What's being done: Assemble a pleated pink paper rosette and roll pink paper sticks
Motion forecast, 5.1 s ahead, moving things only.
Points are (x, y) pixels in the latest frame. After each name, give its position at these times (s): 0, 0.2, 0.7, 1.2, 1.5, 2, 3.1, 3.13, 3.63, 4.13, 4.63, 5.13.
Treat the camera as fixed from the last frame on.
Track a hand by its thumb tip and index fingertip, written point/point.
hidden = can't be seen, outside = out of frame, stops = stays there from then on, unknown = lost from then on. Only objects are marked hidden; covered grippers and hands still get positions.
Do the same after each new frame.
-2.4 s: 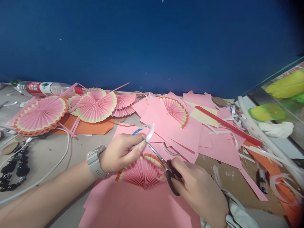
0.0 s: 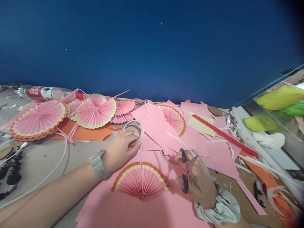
black-handled scissors: (188, 168) (188, 169) (184, 175) (177, 181) (172, 183) (163, 176) (188, 146) (188, 145) (177, 151) (170, 155) (185, 149) (187, 148)
short white tape strip: (193, 160) (193, 160) (183, 165) (170, 172) (163, 168) (143, 155) (131, 125) (131, 125) (133, 139) (143, 190) (140, 154) (139, 128)
left hand: (138, 142)/(132, 149) (139, 143)/(133, 150) (146, 149)/(142, 129) (146, 162)/(148, 155) (145, 162)/(148, 143) (137, 145)/(141, 144) (129, 130)/(133, 134) (129, 130)/(133, 134) (134, 149)/(143, 136) (147, 180)/(157, 148) (136, 141)/(141, 132) (134, 139)/(136, 142)
right hand: (176, 171)/(176, 161) (175, 172)/(177, 162) (173, 176)/(174, 162) (167, 179)/(168, 164) (165, 179)/(168, 167) (167, 176)/(166, 167) (196, 154)/(194, 143) (195, 153)/(195, 142) (187, 161)/(186, 147) (182, 165)/(181, 153) (193, 158)/(193, 146) (196, 151)/(194, 144)

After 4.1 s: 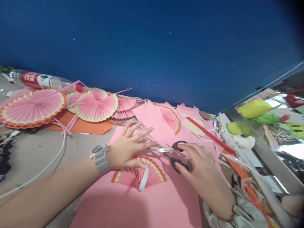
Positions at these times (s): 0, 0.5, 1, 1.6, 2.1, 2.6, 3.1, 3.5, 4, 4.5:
black-handled scissors: (166, 151) (179, 146) (180, 145) stops
short white tape strip: (144, 179) (142, 147) (141, 123) (146, 125) (146, 128) (144, 142) (147, 148) (163, 159) (167, 164) (158, 158)
left hand: (148, 171)/(157, 143) (139, 135)/(143, 127) (137, 133)/(138, 136) (141, 135)/(141, 143) (142, 136)/(141, 142) (143, 149)/(142, 143) (143, 151)/(143, 146) (130, 141)/(144, 140) (148, 165)/(147, 162) (127, 199)/(139, 177)
right hand: (178, 159)/(177, 148) (187, 153)/(187, 143) (190, 147)/(188, 141) (150, 115)/(152, 120) (156, 115)/(149, 110) (154, 143)/(146, 134) (155, 143)/(160, 145) (173, 145)/(178, 151) (171, 149)/(172, 155) (165, 152)/(162, 152)

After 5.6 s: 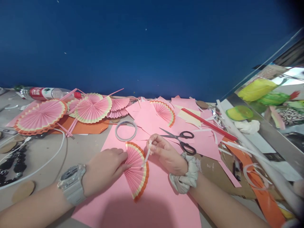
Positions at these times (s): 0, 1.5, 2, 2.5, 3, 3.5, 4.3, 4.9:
pleated pink fan with orange and yellow edge: (135, 170) (145, 160) (144, 163) (140, 177) (141, 174) (140, 172) (141, 171) (141, 168)
short white tape strip: (148, 154) (167, 153) (170, 151) (158, 149) (149, 150) (146, 146) stops
left hand: (131, 162)/(122, 167) (142, 153)/(138, 157) (145, 153)/(144, 157) (144, 174)/(150, 172) (145, 170)/(148, 166) (147, 170)/(150, 161) (147, 166)/(150, 159) (148, 161)/(151, 160)
right hand: (150, 146)/(152, 144) (178, 140)/(174, 140) (183, 129)/(178, 135) (171, 128)/(164, 135) (151, 138)/(154, 137) (145, 143)/(150, 136) stops

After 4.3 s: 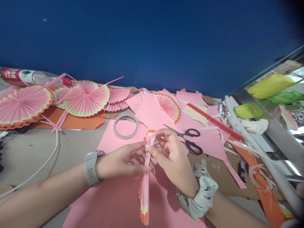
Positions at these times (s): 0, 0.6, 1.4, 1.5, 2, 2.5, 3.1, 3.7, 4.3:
pleated pink fan with orange and yellow edge: (146, 177) (145, 174) (141, 171) (141, 170) (144, 171) (145, 173) stops
left hand: (152, 170)/(155, 161) (152, 164)/(156, 162) (153, 156)/(157, 157) (154, 156)/(159, 153) (154, 162)/(158, 154) (155, 170)/(154, 157) (156, 168)/(153, 157) (155, 167)/(154, 159) (155, 169)/(153, 159)
right hand: (150, 146)/(155, 136) (150, 145)/(155, 135) (151, 145)/(155, 136) (153, 143)/(156, 136) (154, 141)/(155, 141) (153, 140)/(155, 140) (152, 141)/(154, 141) stops

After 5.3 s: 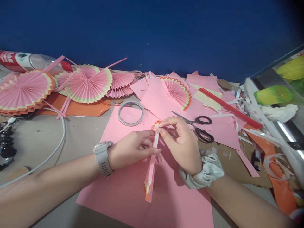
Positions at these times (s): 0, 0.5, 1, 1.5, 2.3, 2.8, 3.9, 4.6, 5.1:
left hand: (163, 150)/(164, 143) (163, 151)/(164, 139) (162, 150)/(164, 137) (162, 151)/(164, 137) (162, 151)/(164, 139) (161, 153)/(164, 139) (160, 149)/(160, 136) (158, 153)/(162, 140) (159, 148)/(160, 134)
right hand: (161, 128)/(161, 127) (161, 127)/(162, 127) (161, 126)/(163, 127) (161, 126)/(162, 127) (161, 126)/(163, 128) (161, 125)/(163, 127) (157, 131)/(160, 119) (163, 125)/(162, 126) (175, 126)/(177, 123)

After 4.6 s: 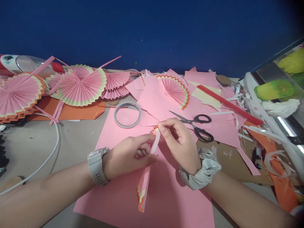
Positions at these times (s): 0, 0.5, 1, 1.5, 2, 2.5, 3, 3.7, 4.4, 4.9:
pleated pink fan with orange and yellow edge: (148, 165) (148, 164) (148, 165) (147, 165) (148, 165) (147, 166) (148, 161) (140, 147) (145, 141) (144, 136)
short white tape strip: (155, 143) (155, 139) (153, 140) (153, 141) (153, 142) (153, 141) (151, 141) (148, 132) (151, 128) (149, 133)
left hand: (156, 156)/(160, 141) (157, 152)/(158, 136) (156, 153)/(156, 138) (155, 154)/(158, 139) (153, 155)/(158, 138) (154, 155)/(158, 140) (156, 148)/(154, 132) (150, 133)/(150, 120) (142, 122)/(148, 128) (137, 119)/(145, 121)
right hand: (161, 127)/(159, 128) (172, 128)/(174, 125) (159, 131)/(161, 124) (160, 130)/(163, 129) (160, 130)/(163, 126) (159, 130)/(162, 128) (157, 135)/(158, 137) (158, 135)/(160, 137) (161, 131)/(163, 134) (163, 141)/(164, 142)

